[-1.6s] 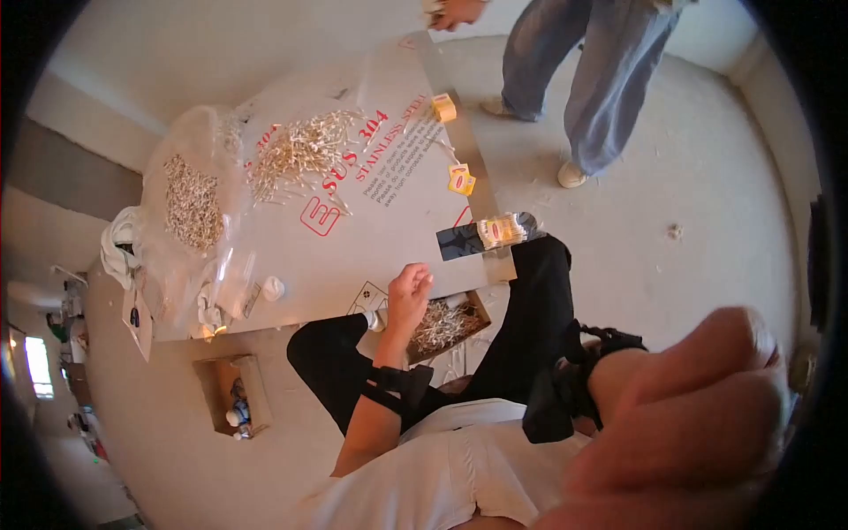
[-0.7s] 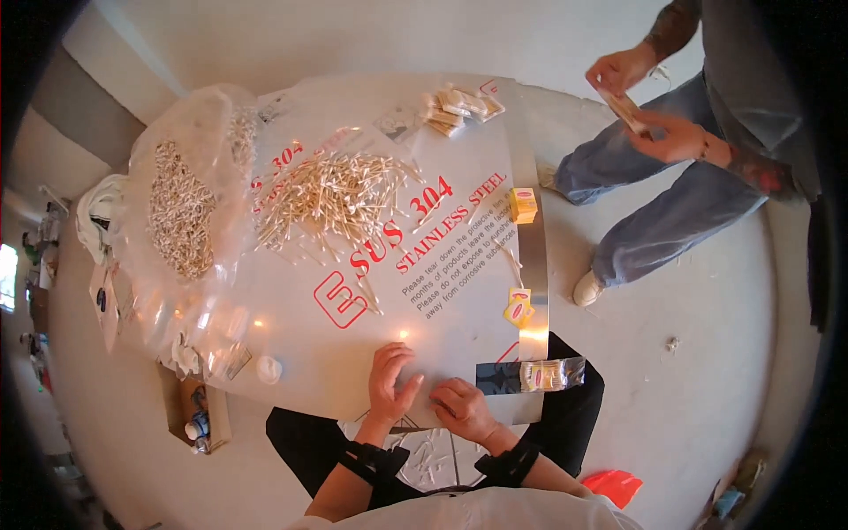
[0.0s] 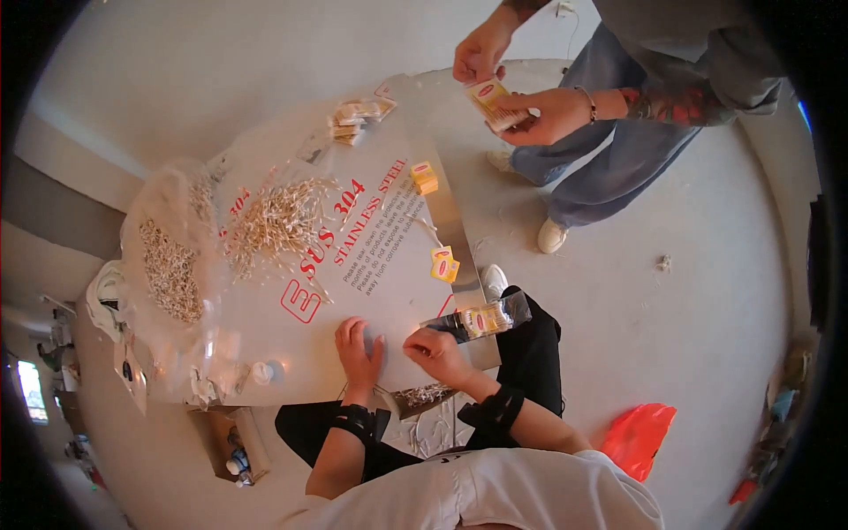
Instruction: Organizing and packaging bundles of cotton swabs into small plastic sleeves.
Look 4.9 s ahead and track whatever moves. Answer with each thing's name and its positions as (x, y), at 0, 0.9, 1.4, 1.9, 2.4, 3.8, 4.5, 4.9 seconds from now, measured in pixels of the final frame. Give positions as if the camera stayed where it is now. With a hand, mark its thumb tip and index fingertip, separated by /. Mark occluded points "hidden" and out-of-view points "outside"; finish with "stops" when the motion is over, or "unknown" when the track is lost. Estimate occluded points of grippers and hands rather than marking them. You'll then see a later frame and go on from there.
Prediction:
left hand: (381, 339)/(367, 326) (380, 340)/(366, 327) (381, 341)/(366, 326) (382, 340)/(367, 326) (379, 340)/(365, 328) (377, 334)/(368, 322) (468, 335)/(464, 313) (471, 335)/(465, 310)
right hand: (408, 353)/(410, 350) (405, 378)/(409, 374) (405, 378)/(409, 373) (408, 378)/(411, 374) (405, 380)/(409, 374) (475, 341)/(478, 343) (506, 307)/(505, 307) (500, 307)/(500, 306)

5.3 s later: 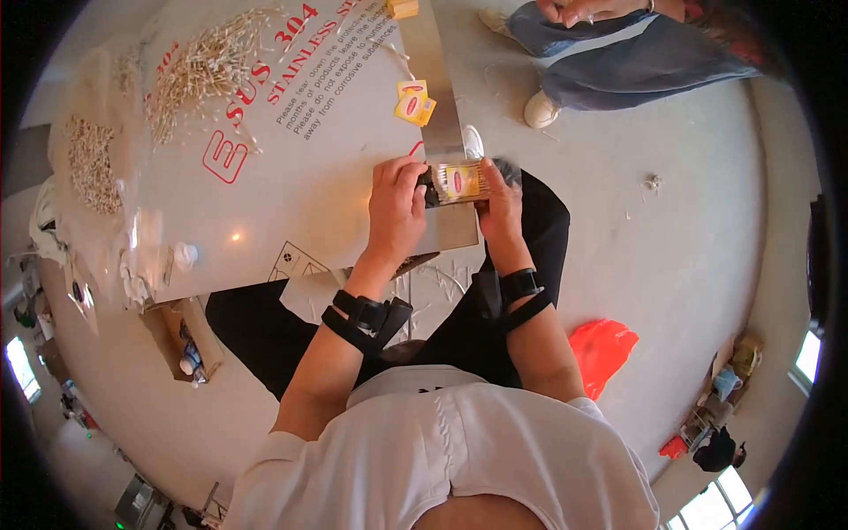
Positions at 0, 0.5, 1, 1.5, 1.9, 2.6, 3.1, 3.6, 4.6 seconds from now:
cotton swab bundle in open clear sleeve: (461, 182) (459, 190) (461, 187) (460, 188) (460, 186) (457, 168) (456, 171) (454, 166) (449, 168)
yellow paper label: (461, 182) (458, 189) (459, 187) (459, 188) (461, 186) (455, 168) (455, 173) (451, 167) (405, 180)
left hand: (422, 190)/(424, 167) (445, 200)/(440, 175) (445, 201)/(441, 176) (441, 202)/(436, 177) (440, 194)/(438, 172) (434, 181)/(433, 159) (429, 175)/(430, 169) (433, 161)/(427, 164) (393, 181)/(395, 171)

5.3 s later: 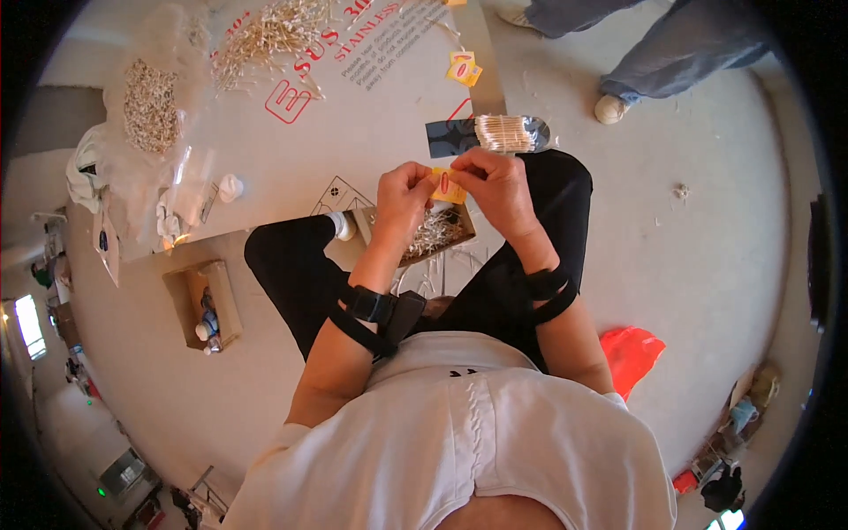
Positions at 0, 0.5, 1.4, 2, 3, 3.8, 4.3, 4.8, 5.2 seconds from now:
yellow paper label: (445, 185) (448, 110) (483, 140) (486, 129) (488, 132) (492, 135) (497, 137) stops
yellow paper label: (449, 187) (472, 103) (449, 88) stops
left hand: (436, 173)/(436, 183) (438, 103)/(438, 116) (476, 138)/(467, 150) (482, 134)/(474, 137) (480, 135)/(473, 137) (488, 138)/(476, 143) stops
right hand: (457, 174)/(461, 167) (481, 92)/(486, 97) (543, 131)/(534, 135) (522, 121)/(526, 124) (521, 123)/(522, 124) (518, 123)/(520, 123) (523, 121)/(521, 124) stops

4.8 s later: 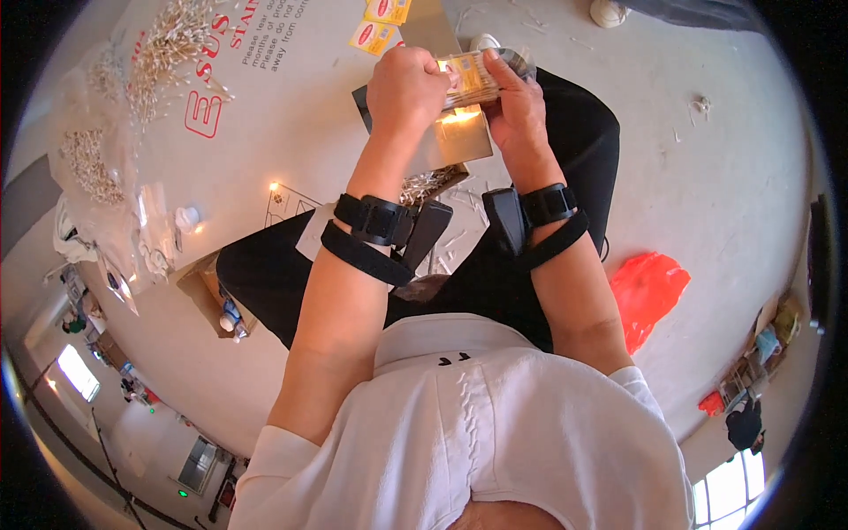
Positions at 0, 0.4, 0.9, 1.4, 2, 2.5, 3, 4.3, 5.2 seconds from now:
left hand: (452, 76)/(432, 83) (447, 78)/(435, 86) (454, 76)/(439, 86) (465, 113)/(404, 69) unknown
right hand: (489, 52)/(486, 56) (492, 52)/(487, 54) (491, 52)/(487, 55) (499, 50)/(490, 56) (504, 62)/(490, 66) (507, 57)/(492, 60) (497, 49)/(490, 53) (543, 53)/(503, 31) (508, 45)/(489, 32)

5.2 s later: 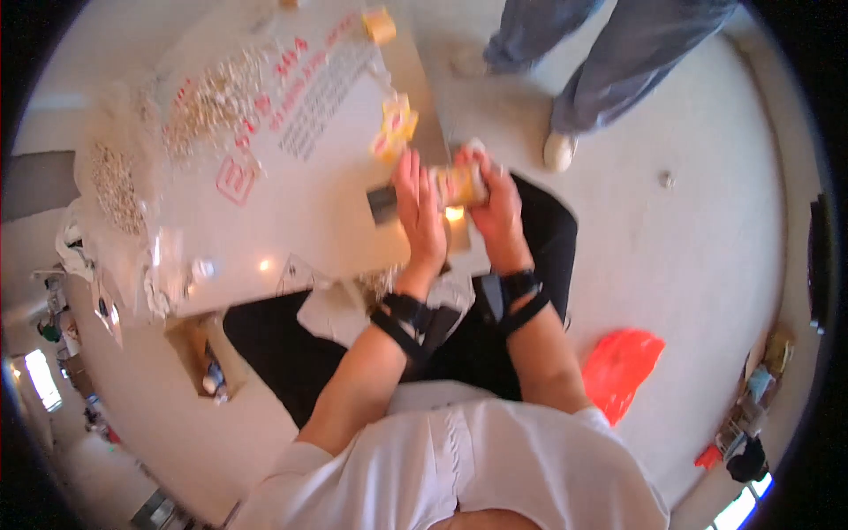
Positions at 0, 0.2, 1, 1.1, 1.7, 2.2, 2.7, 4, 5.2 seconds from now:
cotton swab bundle in open clear sleeve: (457, 184) (450, 194) (458, 198) (463, 199) (465, 200) (465, 202) (468, 201) (449, 200) (449, 200)
yellow paper label: (457, 183) (452, 194) (461, 196) (465, 197) (467, 199) (467, 200) (470, 200) (451, 199) (451, 199)
filled cotton swab packet: hidden (474, 15) (474, 15) (474, 15) (474, 15) (474, 15) (404, 58) (325, 222) (378, 224)
left hand: (424, 180)/(402, 152) (434, 195)/(402, 165) (388, 211)/(378, 199) (389, 211)/(379, 199) (373, 180)/(370, 179) (392, 49)/(390, 49) (370, 43)/(366, 30) (283, 242)/(298, 222) (384, 244)/(371, 247)
right hand: (483, 161)/(469, 150) (473, 174)/(466, 162) (492, 192)/(480, 181) (497, 189)/(483, 178) (504, 185)/(486, 176) (509, 185)/(492, 175) (512, 183)/(496, 172) (334, 297)/(334, 296) (383, 248)/(378, 253)

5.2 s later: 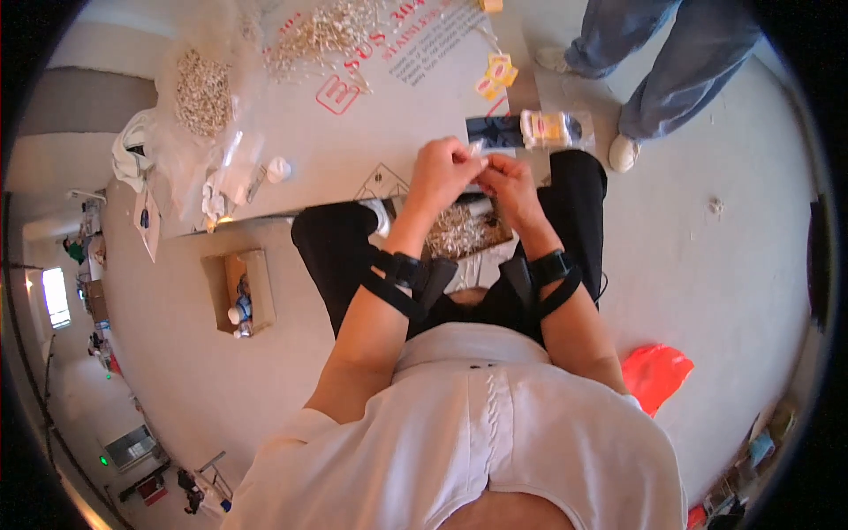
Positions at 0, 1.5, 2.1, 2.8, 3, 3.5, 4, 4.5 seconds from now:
filled cotton swab packet: (474, 154) (478, 163) (469, 161) (473, 163) (469, 161) (468, 153) (464, 124) (458, 110)
left hand: (483, 163)/(469, 165) (473, 162)/(467, 167) (466, 158)/(463, 164) (470, 157)/(466, 163) (461, 154)/(459, 159) (443, 143)/(443, 142) (431, 115)/(439, 112) (425, 107)/(427, 97)
right hand: (481, 167)/(475, 171) (484, 163)/(480, 173) (483, 161)/(484, 171) (477, 170)/(481, 177) (473, 172)/(479, 179) (472, 166)/(480, 170) (474, 144)/(483, 149) (476, 138)/(476, 133)

